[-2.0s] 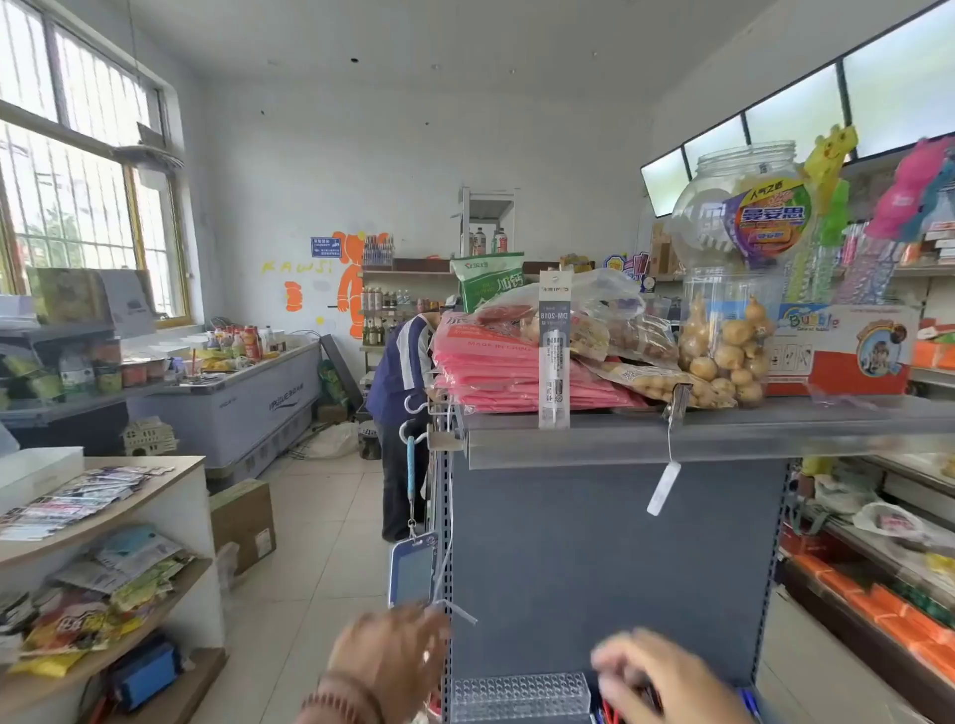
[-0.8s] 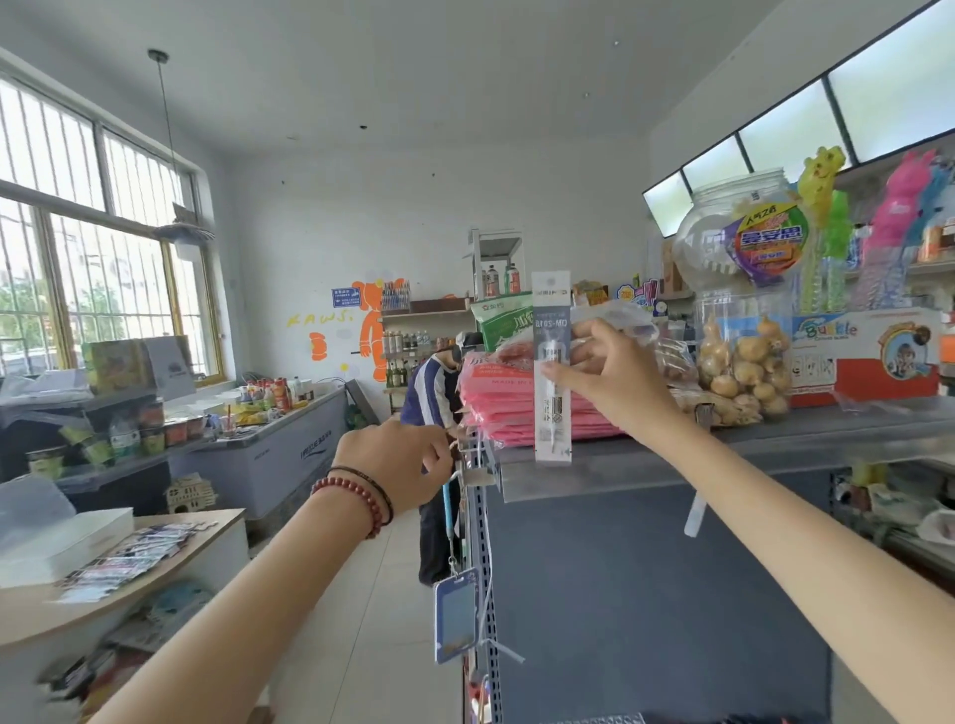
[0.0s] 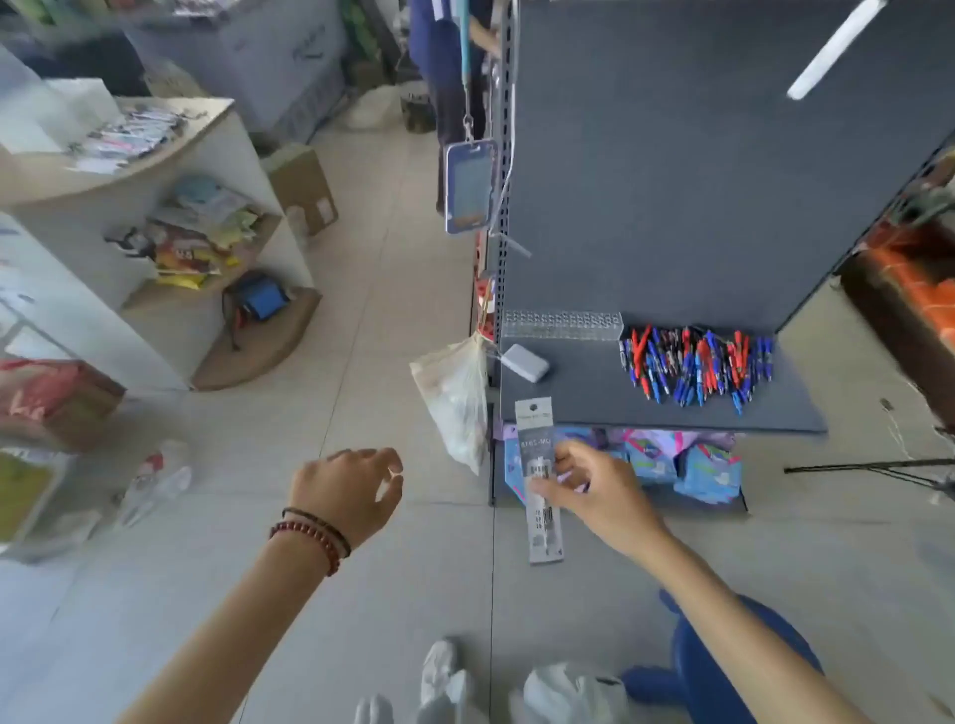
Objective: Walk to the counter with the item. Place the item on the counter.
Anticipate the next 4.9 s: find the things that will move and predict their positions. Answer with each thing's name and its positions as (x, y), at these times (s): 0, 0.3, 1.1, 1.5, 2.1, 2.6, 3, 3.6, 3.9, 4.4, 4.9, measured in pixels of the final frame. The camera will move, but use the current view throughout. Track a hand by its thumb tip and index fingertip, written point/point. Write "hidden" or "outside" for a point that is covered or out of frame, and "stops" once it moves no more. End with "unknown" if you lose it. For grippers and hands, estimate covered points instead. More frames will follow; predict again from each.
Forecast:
grey pen refill packet: (540, 481) (472, 573) (287, 444) (251, 353) (250, 259) (263, 201) (241, 159) (215, 115) (180, 114) (135, 131) (112, 117)
left hand: (405, 464)/(407, 459) (352, 630)/(354, 621) (191, 498)/(205, 495) (139, 411)/(150, 413) (161, 296)/(171, 300) (195, 219)/(202, 223) (172, 171)/(178, 177) (179, 140)/(182, 147) (162, 130)/(166, 139) (103, 140)/(108, 148) (98, 142)/(101, 149)
right hand: (532, 486)/(540, 475) (466, 580)/(469, 568) (280, 448)/(284, 437) (242, 357)/(248, 350) (241, 261)/(247, 259) (256, 203)/(261, 200) (234, 160)/(239, 160) (211, 117)/(211, 117) (172, 112)/(173, 114) (131, 130)/(127, 127) (110, 114)/(108, 112)

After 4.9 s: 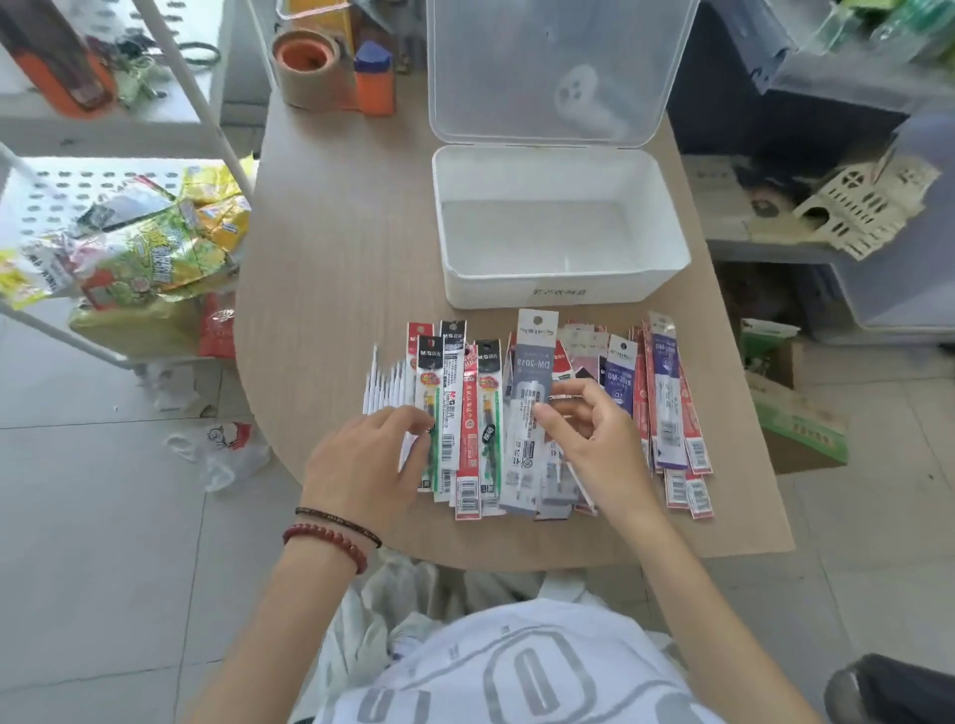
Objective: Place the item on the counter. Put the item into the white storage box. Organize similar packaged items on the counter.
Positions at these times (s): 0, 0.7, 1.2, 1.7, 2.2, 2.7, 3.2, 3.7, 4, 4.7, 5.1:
grey pen refill packet: (528, 411) (540, 382) (496, 208) (458, 235) (465, 231) stops
bunch of pen refill packets: (455, 415) (455, 415) (455, 415) (455, 415) (455, 415) (455, 415) (486, 413) (505, 405) (497, 396) (470, 391) (483, 376)
long red refill packet: (469, 431) (469, 431) (469, 431) (469, 431) (469, 431) (469, 431) hidden hidden hidden hidden (495, 450)
pile of assorted refill packets: (619, 418) (619, 418) (619, 418) (619, 418) (619, 418) (619, 418) (616, 417) (629, 412) (626, 414) (645, 402) (645, 402)
left hand: (425, 431)/(428, 423) (477, 408)/(473, 401) (457, 294)/(453, 289) (430, 294)/(431, 289) (427, 292)/(425, 284) (483, 394)/(461, 363) (555, 407)/(506, 362) (562, 404)/(522, 349) (539, 406)/(498, 341) (496, 382)/(484, 377) (506, 353)/(495, 345)
right hand: (535, 403)/(544, 391) (548, 367)/(551, 344) (506, 198)/(504, 190) (464, 251)/(454, 218) (504, 218)/(503, 198) (641, 397)/(650, 361) (626, 415)/(657, 359) (612, 408)/(638, 352) (626, 401)/(639, 352) (583, 385)/(576, 364) (539, 380)/(538, 364)

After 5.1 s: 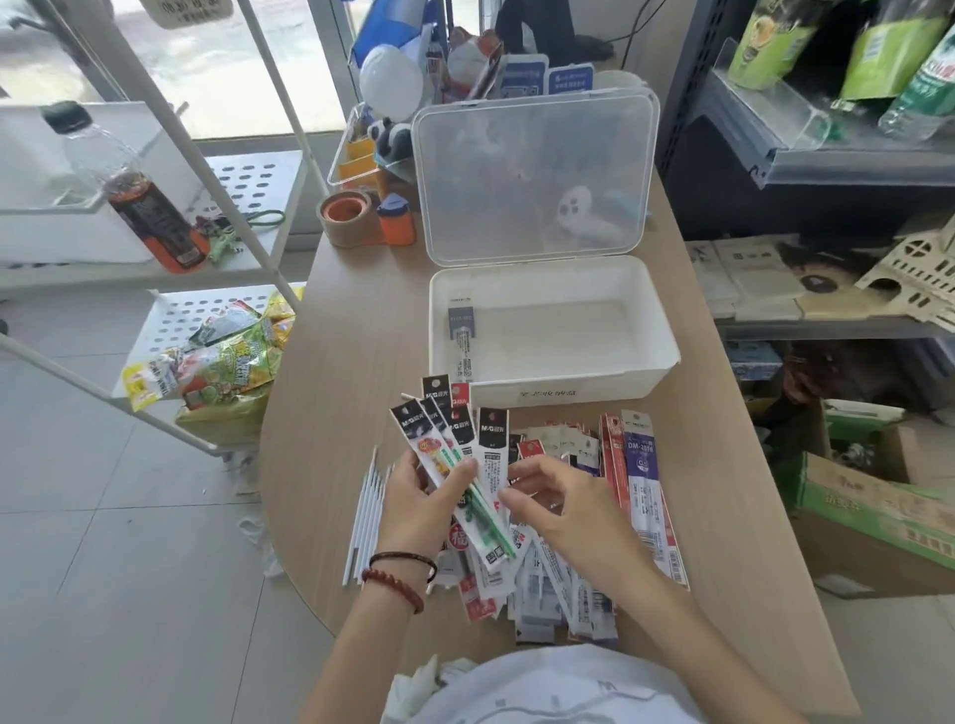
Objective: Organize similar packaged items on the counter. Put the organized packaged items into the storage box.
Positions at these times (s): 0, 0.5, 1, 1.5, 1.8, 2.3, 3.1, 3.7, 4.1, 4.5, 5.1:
bunch of pen refill packets: (463, 481) (470, 496) (466, 494) (442, 476) (424, 393) (442, 328) (452, 341) (457, 343) stops
black-topped white refill packet: (494, 470) (501, 486) (493, 465) (488, 433) (475, 359) (505, 331) (508, 345) (509, 358) hidden hidden hidden
red-topped white refill packet: hidden hidden hidden (447, 433) (431, 369) (454, 306) (464, 309) (482, 321) (506, 322) (505, 337) (504, 344)
long red refill packet: (466, 560) (461, 567) (444, 551) (429, 537) (413, 457) (435, 382) (446, 390) (448, 392) stops
left hand: (473, 461)/(463, 453) (480, 480)/(476, 466) (479, 478)/(464, 450) (448, 453)/(449, 442) (431, 377)/(427, 371) (449, 311)/(440, 314) (465, 322)/(454, 317) (467, 321)/(456, 318) (465, 319)/(453, 316) (466, 321)/(453, 317) (465, 325)/(457, 323)
right hand: (499, 490)/(503, 472) (504, 476)/(509, 465) (489, 478)/(499, 468) (487, 440)/(496, 435) (474, 362)/(486, 355) (510, 335)/(514, 330) (501, 303)/(502, 317) (487, 321)/(494, 320) (512, 319)/(517, 319) (506, 338)/(500, 330) (490, 323)/(492, 313)

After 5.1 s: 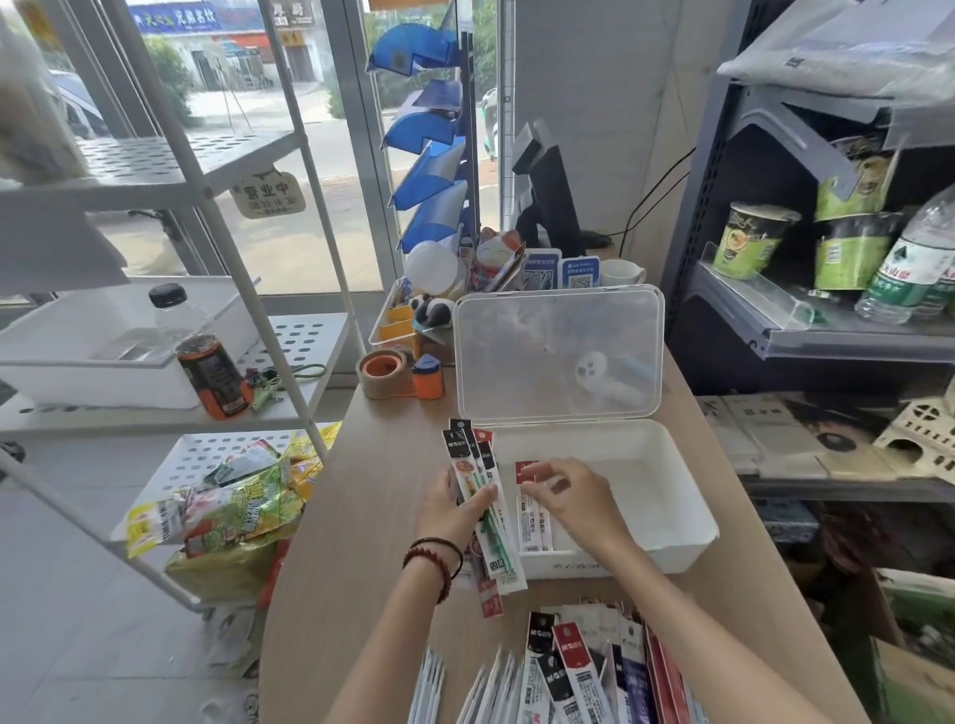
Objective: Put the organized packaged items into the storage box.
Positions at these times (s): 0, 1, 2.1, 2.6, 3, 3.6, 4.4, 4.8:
bunch of pen refill packets: (485, 508) (485, 496) (479, 491) (505, 488) (502, 484) (498, 484) stops
black-topped white refill packet: hidden (506, 490) (532, 510) hidden hidden hidden hidden hidden
red-topped white refill packet: hidden hidden (492, 471) (525, 476) (529, 469) (540, 492) (538, 504) hidden
long red refill packet: (482, 560) (498, 557) (489, 554) (518, 550) (514, 542) stops
left hand: (495, 486)/(487, 483) (494, 473)/(484, 474) (494, 464)/(489, 470) (516, 459)/(512, 472) (516, 465)/(512, 468) (513, 466)/(506, 466) stops
right hand: (519, 484)/(521, 473) (506, 495)/(514, 500) (515, 482)/(522, 487) (525, 471)/(529, 483) (529, 468)/(536, 478) (542, 483)/(549, 485) (532, 475)/(541, 480) (516, 478)/(525, 469)

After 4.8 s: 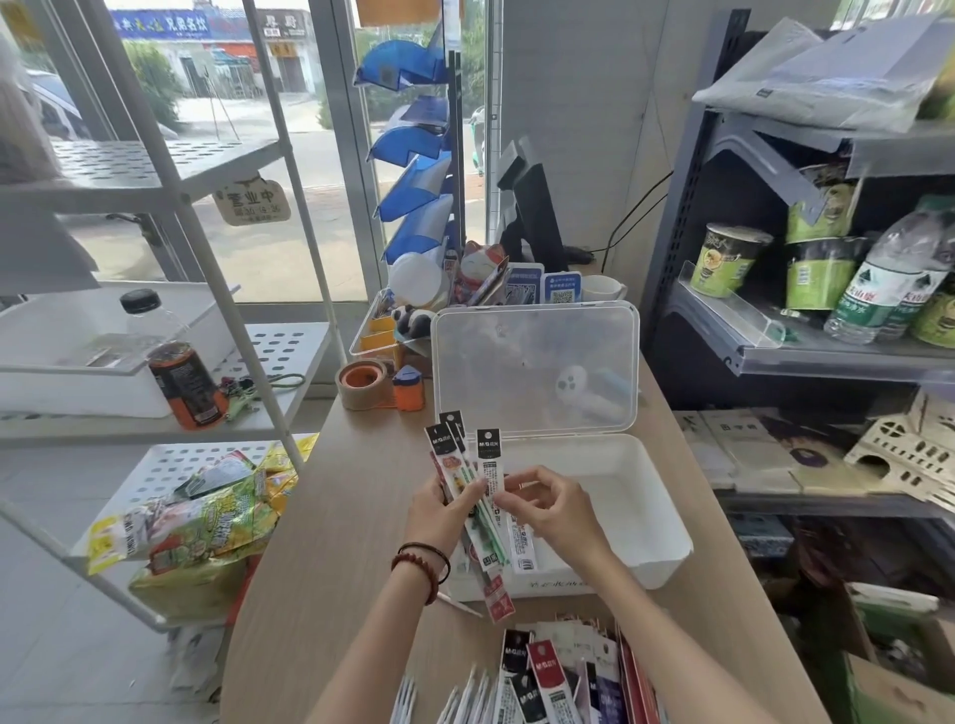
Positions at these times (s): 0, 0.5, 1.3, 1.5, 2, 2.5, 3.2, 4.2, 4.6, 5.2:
bunch of pen refill packets: (470, 497) (469, 497) (472, 495) (476, 491) (473, 495) (469, 495) (450, 492) (466, 490) (477, 495) (466, 492)
black-topped white refill packet: (500, 499) (512, 495) (512, 520) (512, 522) (512, 522) (512, 522) (512, 522) hidden hidden hidden
black-topped green refill packet: hidden hidden hidden hidden (492, 477) (531, 475) (517, 489) (517, 526) (517, 526) hidden
black-topped green refill packet: hidden hidden hidden hidden (478, 491) (479, 490) (458, 483) (481, 484) (498, 490) (511, 517)
black-topped green refill packet: hidden hidden hidden hidden hidden hidden hidden (456, 487) (476, 491) (469, 485)
long red refill packet: (483, 560) (485, 559) (479, 560) (482, 560) (475, 563) (473, 564) (445, 548) (451, 545) (444, 558) (449, 542)
left hand: (484, 478)/(479, 478) (485, 474)/(479, 476) (488, 481)/(481, 478) (491, 482)/(483, 479) (486, 482)/(485, 477) (486, 477)/(483, 478) (452, 448)/(475, 480) (481, 477)/(484, 474) (502, 485)/(502, 489) (467, 460)/(495, 485)
right hand: (493, 492)/(503, 483) (513, 492)/(522, 476) (508, 507)/(516, 493) (504, 480)/(507, 485) (496, 491)/(502, 489) (526, 482)/(535, 495) (517, 490)/(517, 475) (495, 483)/(504, 485) (498, 484)/(511, 473) (516, 505)/(522, 494)

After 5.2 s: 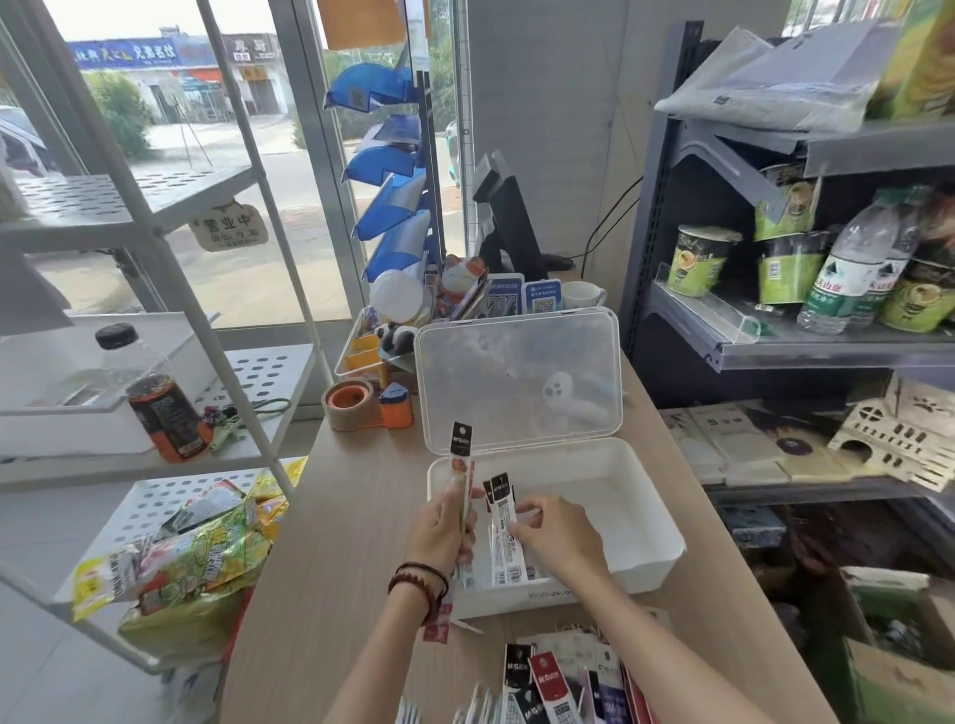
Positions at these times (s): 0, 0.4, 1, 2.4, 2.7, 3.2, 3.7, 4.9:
black-topped green refill packet: (461, 500) (471, 499) (487, 497) (522, 520) (512, 526) stops
long red refill packet: (445, 560) (449, 549) (456, 555) (464, 543) (467, 538) (451, 529) (446, 526) (556, 521)
left hand: (457, 475)/(487, 498) (482, 490)/(483, 501) (504, 508)/(489, 494) (465, 498)/(477, 487) (470, 496)/(476, 497) (440, 479)/(439, 487) (427, 478)/(423, 488) (456, 482)/(459, 473)
right hand: (509, 517)/(515, 505) (514, 520)/(523, 509) (512, 475)/(499, 504) (527, 491)/(525, 488) (508, 517)/(508, 506) (504, 530)/(517, 503) (474, 508)/(486, 483) (538, 532)/(555, 501)

